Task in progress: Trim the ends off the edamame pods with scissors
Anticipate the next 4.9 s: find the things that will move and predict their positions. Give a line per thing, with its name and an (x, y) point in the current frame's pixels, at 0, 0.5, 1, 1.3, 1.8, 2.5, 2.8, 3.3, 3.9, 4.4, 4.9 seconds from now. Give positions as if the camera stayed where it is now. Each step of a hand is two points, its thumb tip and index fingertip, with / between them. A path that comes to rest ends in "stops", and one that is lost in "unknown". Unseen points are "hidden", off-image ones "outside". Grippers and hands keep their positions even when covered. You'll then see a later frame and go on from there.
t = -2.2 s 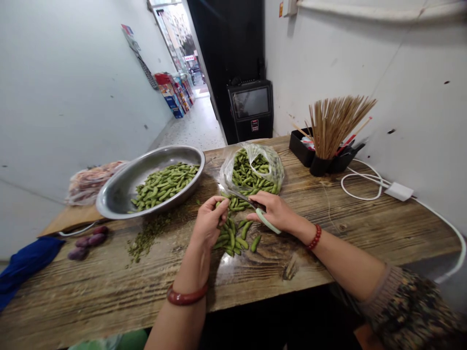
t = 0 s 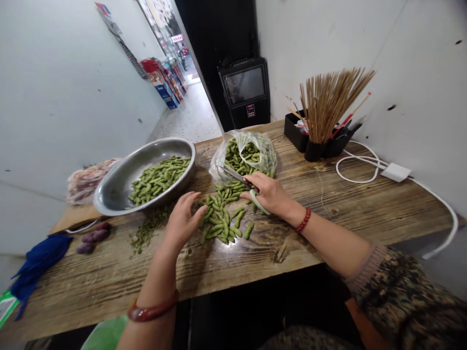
scissors with pale green handles: (247, 187) (247, 185) (248, 186) (247, 188) (246, 187) (245, 187) (245, 185) (245, 189) (255, 191) (251, 199) (252, 201)
handful of green edamame pods: hidden hidden hidden hidden hidden (223, 189) (223, 189) (229, 194) (234, 194) (234, 204) (233, 204)
left hand: (207, 204)/(204, 194) (238, 199)/(237, 188) (206, 223)/(206, 215) (226, 212)/(231, 204) (205, 198)/(205, 197) (224, 193)/(224, 190) (228, 195)/(229, 188) (234, 196)/(239, 189) (238, 198)/(241, 195) (242, 200)/(245, 200) (244, 199)/(245, 200)
right hand: (242, 196)/(241, 181) (242, 196)/(241, 181) (243, 195)/(242, 181) (243, 196)/(242, 182) (243, 197)/(241, 182) (244, 195)/(240, 181) (244, 194)/(240, 178) (240, 201)/(237, 180) (251, 205)/(249, 188) (251, 213)/(246, 194) (250, 216)/(246, 195)

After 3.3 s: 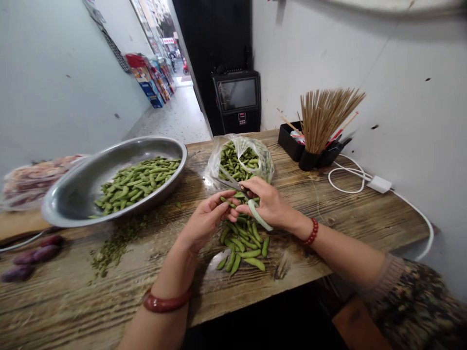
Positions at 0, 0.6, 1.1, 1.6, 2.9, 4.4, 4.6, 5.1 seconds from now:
scissors with pale green handles: (245, 196) (255, 199) (250, 208) (250, 209) (253, 201) (254, 203) (254, 202) (250, 205)
handful of green edamame pods: (227, 201) (232, 202) (231, 213) (231, 213) (220, 200) hidden hidden (218, 205)
left hand: (233, 204)/(237, 196) (237, 206)/(239, 203) (242, 208)/(243, 208) (244, 208)/(244, 208) (224, 198)/(221, 196) (232, 211)/(231, 211) (232, 216)/(232, 217) (235, 206)/(232, 200)
right hand: (239, 210)/(237, 186) (250, 214)/(248, 196) (249, 223)/(244, 202) (248, 227)/(245, 204) (247, 220)/(246, 197) (249, 218)/(245, 198) (249, 218)/(245, 198) (248, 224)/(243, 199)

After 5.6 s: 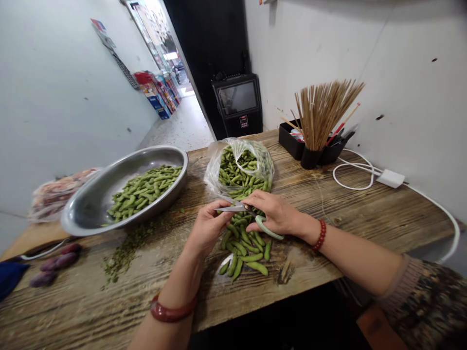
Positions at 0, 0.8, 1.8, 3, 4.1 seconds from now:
right hand: (248, 232)/(241, 205) (249, 224)/(243, 206) (248, 228)/(243, 203) (248, 219)/(245, 199) (249, 226)/(243, 207)

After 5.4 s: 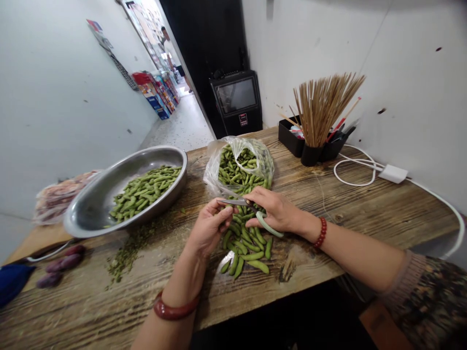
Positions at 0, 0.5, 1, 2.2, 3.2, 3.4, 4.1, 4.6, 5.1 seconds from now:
left hand: (234, 208)/(231, 207) (220, 200)/(219, 202) (230, 210)/(230, 209) (235, 209)/(227, 207) (235, 209)/(235, 209) (236, 210)/(235, 209) (236, 211)/(235, 207) (231, 207)/(228, 206) (228, 205)/(225, 203)

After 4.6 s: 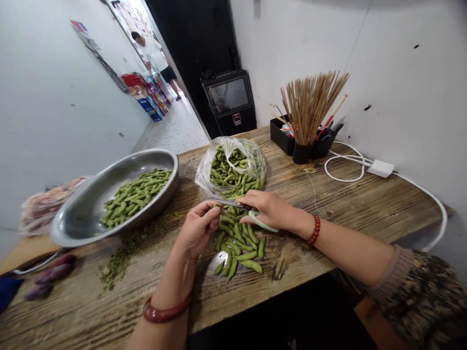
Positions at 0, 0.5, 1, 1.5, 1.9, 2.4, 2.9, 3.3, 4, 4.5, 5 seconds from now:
handful of green edamame pods: (215, 208) (210, 212) (210, 216) (213, 213) (199, 214) (202, 213) (206, 211) (209, 210) (213, 213) stops
left hand: (222, 209)/(220, 208) (219, 207)/(217, 205) (219, 208)/(217, 205) (222, 208)/(220, 208) (199, 201)/(199, 206) (229, 221)/(231, 216) (225, 221)/(225, 221) (223, 210)/(222, 203) (227, 211)/(227, 207) (228, 212)/(227, 209) (227, 212)/(228, 212)
right hand: (243, 222)/(237, 205) (240, 228)/(234, 202) (241, 225)/(235, 206) (242, 224)/(235, 206) (242, 227)/(233, 203) (241, 223)/(234, 202) (243, 221)/(235, 201) (242, 216)/(236, 193) (241, 229)/(232, 201) (241, 226)/(233, 205) (243, 225)/(234, 206)

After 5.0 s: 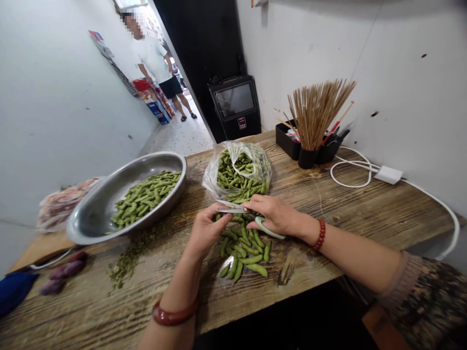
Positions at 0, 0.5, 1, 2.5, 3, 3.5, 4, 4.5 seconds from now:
scissors with pale green handles: (249, 212) (249, 212) (249, 205) (251, 201) (250, 203) (252, 204) (247, 213) (249, 213)
handful of green edamame pods: (218, 217) (218, 217) (214, 209) (203, 214) (207, 214) (210, 215) (217, 216) (217, 216)
left hand: (234, 215)/(234, 215) (234, 216)/(234, 214) (223, 209)/(219, 207) (206, 202)/(206, 207) (221, 220)/(222, 217) (224, 216)/(222, 214) (234, 214)/(232, 211) (235, 215)/(233, 212)
right hand: (249, 228)/(241, 208) (251, 227)/(242, 210) (246, 226)/(241, 200) (251, 217)/(243, 196) (252, 215)/(244, 199) (250, 219)/(243, 199) (247, 234)/(238, 207) (247, 232)/(240, 209)

